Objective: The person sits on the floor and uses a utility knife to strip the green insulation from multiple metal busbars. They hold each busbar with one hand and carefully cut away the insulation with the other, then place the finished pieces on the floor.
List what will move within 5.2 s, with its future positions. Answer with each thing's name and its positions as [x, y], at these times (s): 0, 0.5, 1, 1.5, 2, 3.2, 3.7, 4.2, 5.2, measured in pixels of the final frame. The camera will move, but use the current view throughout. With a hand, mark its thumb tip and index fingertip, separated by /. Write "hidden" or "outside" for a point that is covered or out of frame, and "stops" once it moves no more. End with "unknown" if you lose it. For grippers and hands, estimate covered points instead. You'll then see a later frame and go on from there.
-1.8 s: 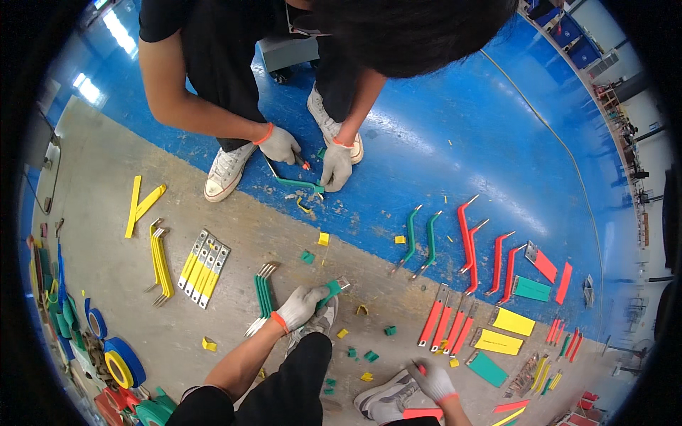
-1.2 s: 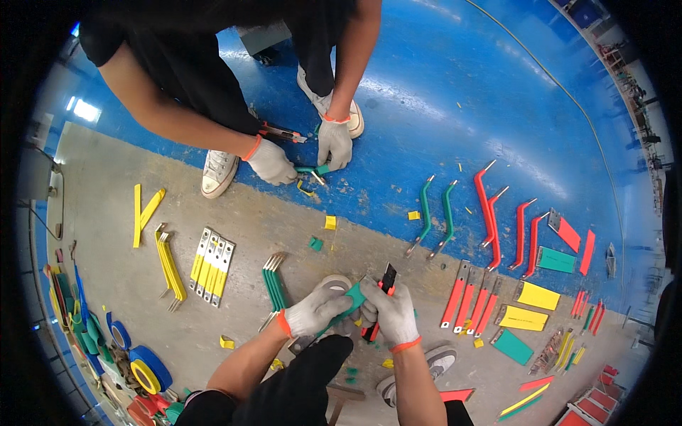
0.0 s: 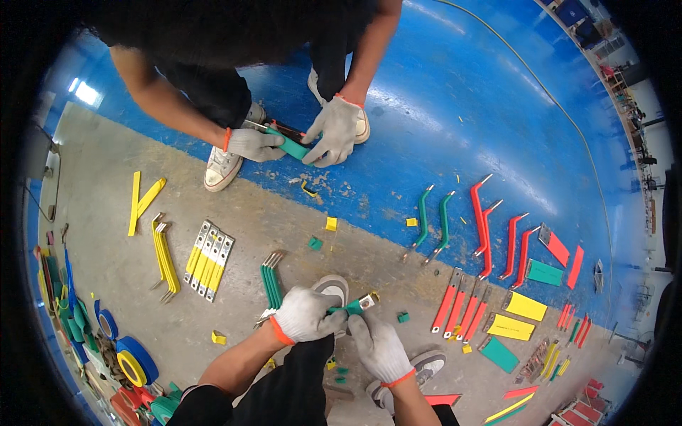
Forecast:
bent metal busbar with green insulation: [332, 311] [347, 315] [339, 314] [340, 311] [342, 315] [340, 311] [342, 306] [344, 304] [316, 322]
orange and black utility knife: hidden hidden hidden hidden hidden hidden hidden [366, 315] [402, 315]
left hand: [339, 312]/[332, 310] [354, 321]/[337, 313] [342, 314]/[333, 308] [350, 320]/[330, 310] [352, 320]/[334, 316] [346, 312]/[334, 313] [346, 318]/[348, 308] [341, 314]/[345, 301] [325, 314]/[326, 313]
right hand: [354, 319]/[356, 323] [368, 322]/[371, 333] [358, 322]/[363, 322] [360, 320]/[367, 321] [361, 328]/[366, 328] [363, 330]/[366, 329] [354, 325]/[362, 321] [347, 315]/[366, 311] [388, 324]/[401, 326]

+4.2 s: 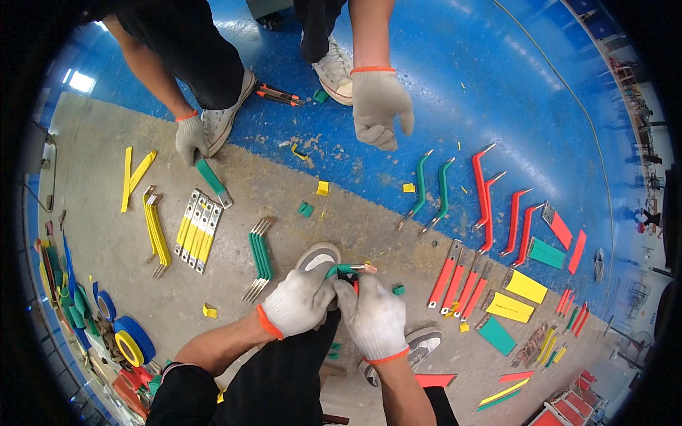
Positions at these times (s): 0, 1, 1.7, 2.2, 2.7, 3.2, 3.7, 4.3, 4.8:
bent metal busbar with green insulation: [331, 273] [299, 292] [297, 296] [305, 297] [296, 299] [284, 274] [283, 304] [282, 296] [281, 298]
orange and black utility knife: [355, 285] [396, 287] [364, 287] [360, 286] [360, 291] [361, 258] [352, 291] [360, 275] [348, 292]
left hand: [328, 284]/[332, 270] [308, 283]/[311, 282] [321, 269]/[324, 300] [321, 275]/[319, 289] [321, 279]/[316, 306] [305, 252]/[302, 279] [308, 287]/[297, 315] [304, 275]/[305, 296] [309, 280]/[300, 309]
right hand: [335, 285]/[356, 281] [381, 297]/[395, 299] [341, 292]/[368, 285] [336, 289]/[366, 286] [339, 304]/[365, 282] [335, 270]/[360, 252] [334, 301]/[350, 283] [333, 282]/[347, 271] [321, 303]/[350, 289]

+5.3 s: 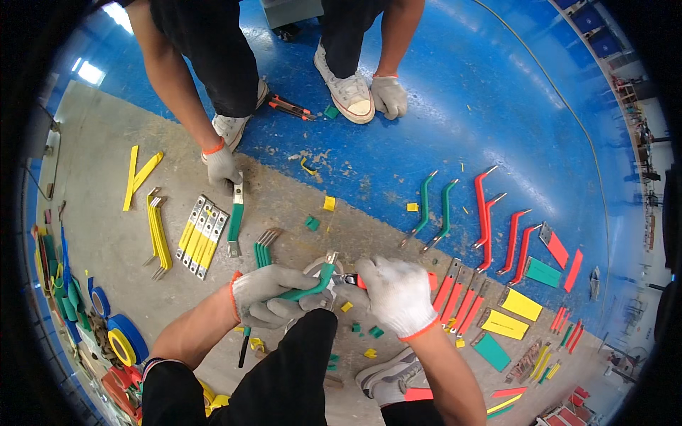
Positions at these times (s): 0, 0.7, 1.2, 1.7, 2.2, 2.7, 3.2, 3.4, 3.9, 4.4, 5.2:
bent metal busbar with green insulation: [294, 295] [285, 317] [295, 344] [295, 311] [332, 280] [327, 286] [343, 273] [342, 275] [334, 282] [339, 296] [267, 268]
orange and black utility knife: [367, 281] [359, 308] [451, 243] [351, 307] [367, 300] [386, 280] [405, 291] [406, 283] [395, 303] [379, 302] [395, 286]
left hand: [318, 278]/[314, 298] [315, 299]/[302, 322] [328, 326]/[318, 342] [320, 293]/[312, 317] [335, 301]/[331, 296] [351, 277]/[339, 273] [349, 282]/[344, 269] [348, 283]/[344, 267] [340, 293]/[332, 279] [341, 304]/[337, 290] [258, 227]/[275, 264]
right hand: [339, 291]/[363, 273] [336, 324]/[360, 297] [423, 238]/[443, 242] [322, 306]/[341, 292] [346, 285]/[352, 294] [368, 264]/[366, 278] [394, 267]/[389, 284] [392, 260]/[388, 274] [373, 296]/[379, 285] [352, 296]/[364, 287] [379, 279]/[387, 269]

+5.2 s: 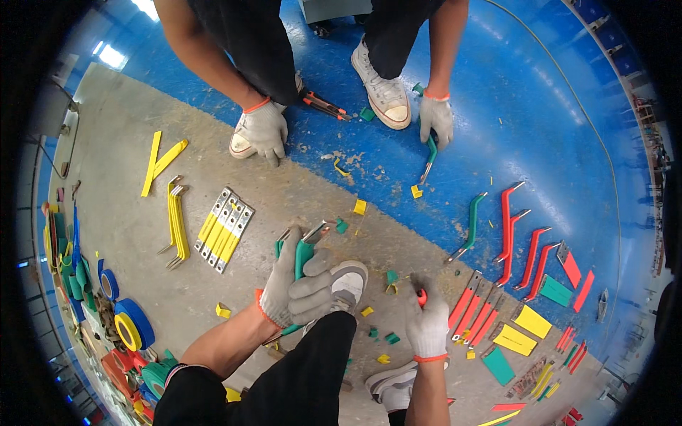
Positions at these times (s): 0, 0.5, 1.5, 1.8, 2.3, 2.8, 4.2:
bent metal busbar with green insulation: [299, 272] [301, 283] [374, 324] [368, 300] [360, 310] [361, 315] [357, 300]
orange and black utility knife: [421, 296] [383, 304] [448, 309] [432, 307] hidden hidden [368, 325]
left hand: [291, 228]/[308, 268] [296, 235]/[331, 252] [363, 331]/[361, 325] [362, 307]/[353, 310] [358, 315]/[344, 312] [355, 317]/[345, 312] [348, 314]/[347, 311]
right hand: [407, 288]/[414, 278] [355, 299]/[363, 284] [424, 316]/[419, 311] [430, 277]/[421, 284] [374, 326]/[374, 327] [372, 328]/[372, 330] [364, 328]/[373, 326]

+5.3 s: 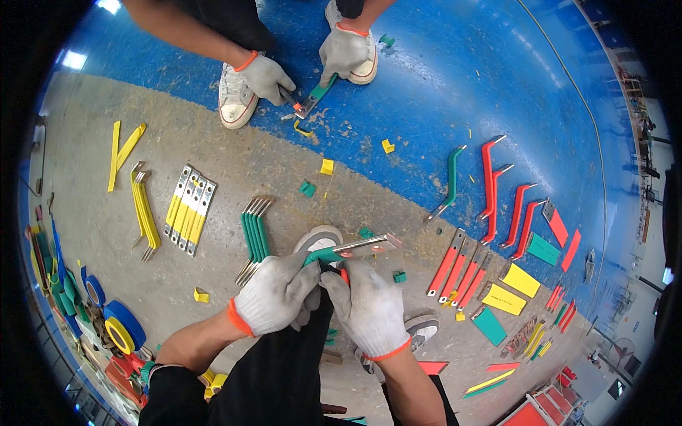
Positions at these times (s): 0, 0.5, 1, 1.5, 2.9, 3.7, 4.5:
bent metal busbar with green insulation: [318, 258] [317, 258] [318, 260] [299, 290] [315, 278] [360, 254] [326, 277]
orange and black utility knife: [343, 276] [347, 279] [351, 281] [353, 292] [358, 279] [401, 278] [378, 279]
left hand: [313, 274]/[313, 274] [317, 269]/[315, 286] [319, 268]/[316, 291] [310, 271]/[306, 296] [322, 278]/[318, 301] [355, 269]/[348, 253] [342, 292]/[326, 278]
right hand: [322, 278]/[345, 277] [332, 282]/[349, 276] [332, 283]/[354, 280] [338, 305]/[357, 280] [334, 272]/[347, 278] [376, 259]/[374, 268] [352, 291]/[386, 276]

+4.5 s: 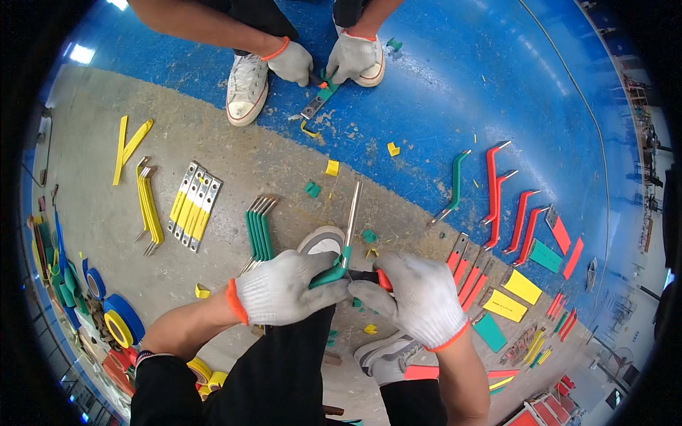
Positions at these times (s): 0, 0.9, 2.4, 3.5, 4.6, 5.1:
bent metal busbar with green insulation: [328, 276] [336, 290] [337, 289] [336, 291] [312, 261] [307, 265]
orange and black utility knife: [380, 279] [409, 260] [349, 289] [367, 298] [363, 278] [370, 276]
left hand: [344, 292]/[329, 277] [330, 312]/[324, 295] [329, 302]/[315, 291] [333, 310]/[321, 294] [312, 270]/[309, 276] [303, 259]/[315, 290]
right hand: [354, 291]/[389, 277] [386, 269]/[409, 261] [343, 298]/[355, 281] [354, 301]/[364, 282] [336, 258]/[344, 270] [342, 251]/[336, 262]

